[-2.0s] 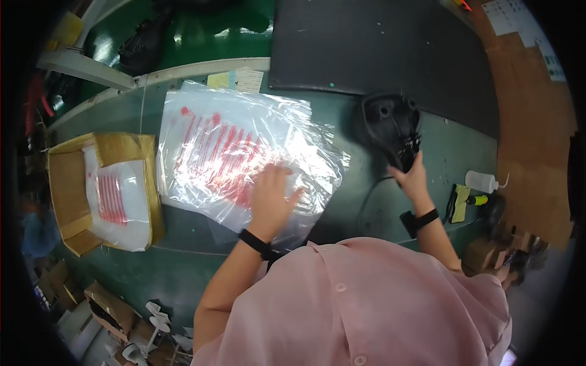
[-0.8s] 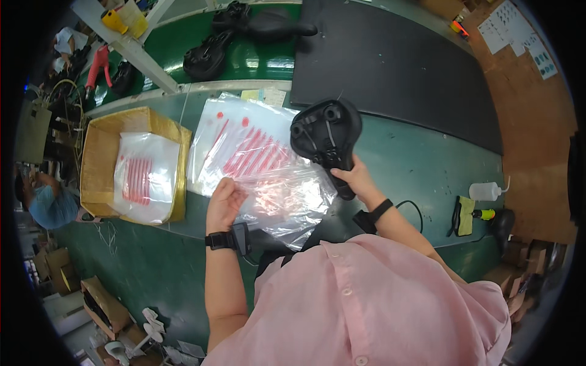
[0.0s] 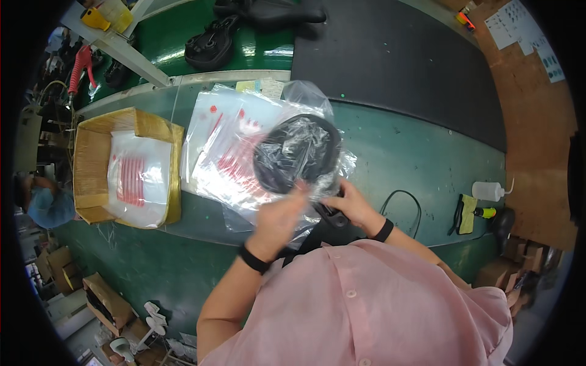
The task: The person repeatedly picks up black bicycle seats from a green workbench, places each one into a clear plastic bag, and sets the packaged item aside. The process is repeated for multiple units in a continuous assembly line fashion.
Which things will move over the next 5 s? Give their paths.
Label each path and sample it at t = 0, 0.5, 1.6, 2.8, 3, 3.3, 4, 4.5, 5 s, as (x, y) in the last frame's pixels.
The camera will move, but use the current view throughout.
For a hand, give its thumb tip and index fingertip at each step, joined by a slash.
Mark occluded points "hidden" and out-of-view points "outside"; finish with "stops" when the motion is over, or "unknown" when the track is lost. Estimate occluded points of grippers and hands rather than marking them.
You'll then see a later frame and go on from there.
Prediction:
black bicycle seat: (299, 159) (371, 57) (433, 16) (433, 16) (433, 16) hidden hidden hidden hidden
black bicycle seat: (280, 14) (280, 14) (397, 141) (309, 135) (322, 126) (283, 180) (433, 66) (446, 5) (446, 5)
black bicycle seat: (211, 46) (211, 46) (211, 46) (211, 46) (211, 46) (211, 46) (211, 46) (233, 35) (242, 69)
clear plastic bag with red print: (300, 151) (373, 62) (433, 17) (433, 17) (433, 17) hidden hidden hidden hidden
clear plastic bag with red print: hidden (265, 158) (257, 152) (264, 182) (268, 181) (268, 179) (433, 72) (446, 5) (446, 5)
left hand: (306, 206)/(309, 197) (359, 204)/(365, 171) (290, 173)/(281, 154) (211, 181)/(212, 180) (235, 178)/(239, 176) (237, 167)/(244, 162) (322, 206)/(329, 185) (263, 199)/(272, 189) (298, 171)/(283, 152)
right hand: (321, 197)/(320, 178) (399, 75)/(399, 71) (414, 164)/(391, 161) (318, 172)/(319, 154) (342, 175)/(343, 142) (324, 192)/(314, 170) (430, 50)/(420, 49) (281, 28)/(256, 24) (282, 96)/(287, 76)

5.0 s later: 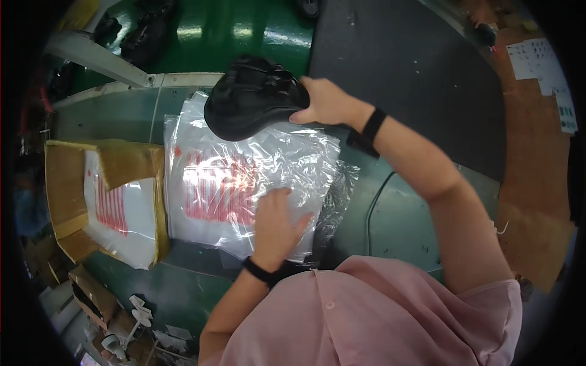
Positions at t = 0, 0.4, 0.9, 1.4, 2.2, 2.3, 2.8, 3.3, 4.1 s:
black bicycle seat: (254, 98) (422, 202) (388, 229) (306, 212) (288, 244) (297, 258) (462, 67) (443, 27) hidden
black bicycle seat: (309, 7) (309, 7) (309, 7) (309, 7) (309, 7) (309, 7) (309, 7) (355, 103) (380, 187)
clear plastic bag with red print: (249, 188) (257, 187) (256, 204) (259, 218) (294, 263) (297, 240) (464, 68) (443, 27) hidden
clear plastic bag with red print: hidden hidden hidden hidden hidden hidden (250, 186) (250, 186) (244, 174)
left hand: (306, 213)/(291, 190) (289, 184)/(286, 188) (276, 208)/(276, 212) (237, 221)/(235, 222) (290, 281)/(296, 272) (337, 305)/(347, 297) (290, 236)/(290, 210) (260, 228)/(258, 201) (286, 189)/(284, 185)
right hand: (295, 118)/(303, 88) (426, 208)/(392, 223) (376, 232)/(372, 218) (301, 207)/(304, 185) (308, 257)/(308, 226) (305, 258)/(301, 226) (450, 71)/(441, 61) outside (378, 218)/(373, 208)

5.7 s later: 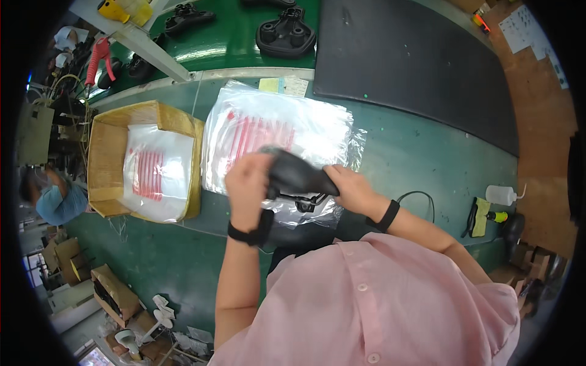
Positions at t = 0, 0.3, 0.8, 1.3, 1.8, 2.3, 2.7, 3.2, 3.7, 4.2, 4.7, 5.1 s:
black bicycle seat: (298, 178) (320, 138) (459, 12) (459, 12) (459, 12) (459, 12) hidden hidden hidden hidden hidden hidden
black bicycle seat: (285, 37) (285, 37) (285, 37) (270, 17) (397, 77) (391, 158) (343, 144) (327, 116) (291, 163) (354, 86) (441, 19) hidden
black bicycle seat: outside outside outside outside outside outside outside outside outside outside outside (332, 28)
clear plastic bag with red print: (288, 174) (326, 138) (459, 12) (459, 12) (459, 12) (459, 12) hidden hidden hidden hidden hidden hidden
clear plastic bag with red print: hidden (268, 148) (268, 148) (268, 148) (274, 144) (275, 152) (266, 158) (285, 179) (285, 184) (363, 96) (442, 20) hidden
left hand: (263, 167)/(272, 168) (366, 226)/(373, 222) (310, 188)/(308, 159) (295, 186)/(296, 161) (326, 175)/(319, 152) (305, 166)/(303, 174) (310, 174)/(302, 177) (229, 179)/(233, 176) (286, 175)/(293, 165) (381, 237)/(396, 222) (325, 212)/(328, 199) (310, 194)/(311, 187)
right hand: (333, 193)/(326, 169) (335, 165)/(334, 151) (383, 17)/(380, 6) (321, 40)/(309, 23) (406, 110)/(378, 123) (383, 184)/(395, 166) (346, 178)/(341, 166) (336, 159)/(341, 138) (328, 186)/(326, 162) (381, 107)/(376, 109) (315, 7)/(326, 3) (320, 9)/(323, 8)

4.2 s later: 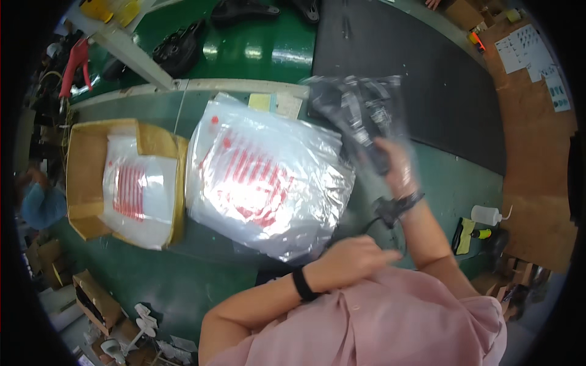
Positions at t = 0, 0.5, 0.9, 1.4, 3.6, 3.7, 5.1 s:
black bicycle seat: (357, 114) (449, 45) hidden hidden hidden hidden hidden
black bicycle seat: (307, 9) (306, 5) (341, 56) (393, 179) (348, 145) (336, 156) (494, 83)
clear plastic bag with red print: (364, 124) (450, 46) hidden hidden hidden hidden hidden
clear plastic bag with red print: (268, 186) (268, 186) (268, 186) (269, 190) (276, 203) (277, 205) (494, 83)
left hand: (375, 271)/(390, 257) (315, 238)/(319, 226) (300, 221)/(302, 214) (328, 217)/(313, 195) (266, 203)/(261, 194) (270, 202)/(265, 191) (290, 206)/(225, 175)
right hand: (381, 136)/(374, 135) (317, 17)/(328, 14) (324, 20)/(326, 19) (390, 215)/(406, 197) (366, 217)/(376, 191) (362, 226)/(369, 200) (337, 25)/(347, 15)

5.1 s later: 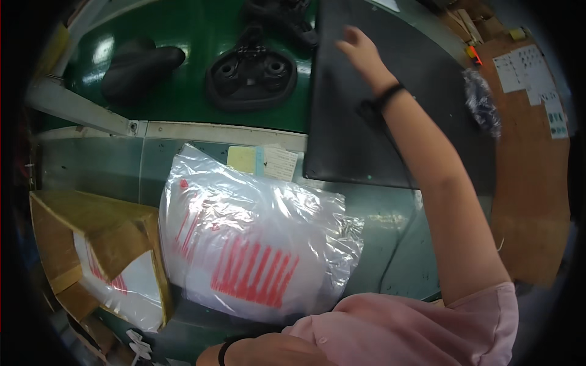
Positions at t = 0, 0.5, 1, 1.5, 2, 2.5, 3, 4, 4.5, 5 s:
black bicycle seat: (282, 18) (370, 149) (402, 223) (395, 234) (299, 219) (322, 189) (275, 231) (480, 95) stops
black bicycle seat: (250, 78) (250, 78) (250, 78) (250, 78) (250, 78) (250, 78) (250, 78) (271, 62) (273, 210) (345, 326)
clear plastic bag with red print: (266, 252) (266, 252) (259, 256) (256, 251) (255, 261) (275, 287) (303, 299) (481, 96) stops
right hand: (335, 41)/(346, 27) (328, 35)/(330, 38) (394, 263)/(418, 238) (394, 271)/(388, 260) (312, 275)/(307, 261) (349, 280)/(362, 252) (322, 303)/(319, 277) (302, 59)/(307, 69) (309, 238)/(320, 208) (421, 337)/(429, 297)

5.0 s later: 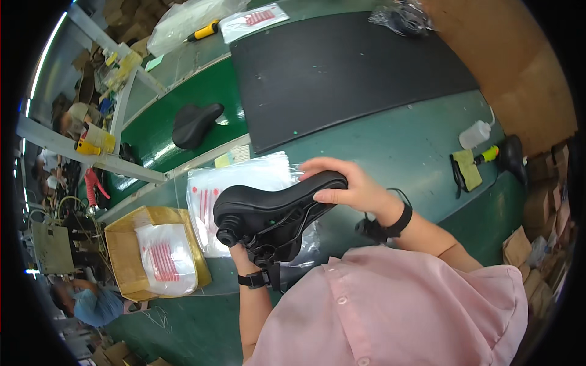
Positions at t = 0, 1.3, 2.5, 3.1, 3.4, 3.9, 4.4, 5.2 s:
black bicycle seat: (270, 212) (360, 183) (317, 178) (273, 174) (258, 199) (260, 211) (352, 68) (345, 33)
black bicycle seat: (195, 124) (195, 124) (195, 124) (195, 124) (195, 124) (195, 124) (195, 124) (281, 128)
clear plastic bag with red print: (238, 188) (261, 214) (252, 216) (261, 222) (260, 232) (257, 207) (361, 68) (345, 33)
clear plastic bag with red print: hidden hidden hidden hidden hidden (216, 215) (216, 215) (218, 197)
left hand: (229, 228)/(239, 214) (303, 225)/(294, 218) (276, 216)/(278, 216) (230, 241)/(233, 240) (245, 227)/(251, 229) (316, 257)/(320, 242) (331, 233)/(328, 209) (274, 220)/(274, 223)
right hand: (317, 197)/(305, 161) (359, 189)/(352, 200) (335, 207)/(328, 201) (302, 199)/(300, 185) (318, 216)/(303, 191) (299, 230)/(293, 216) (370, 62)/(366, 60) (308, 131)/(291, 145)

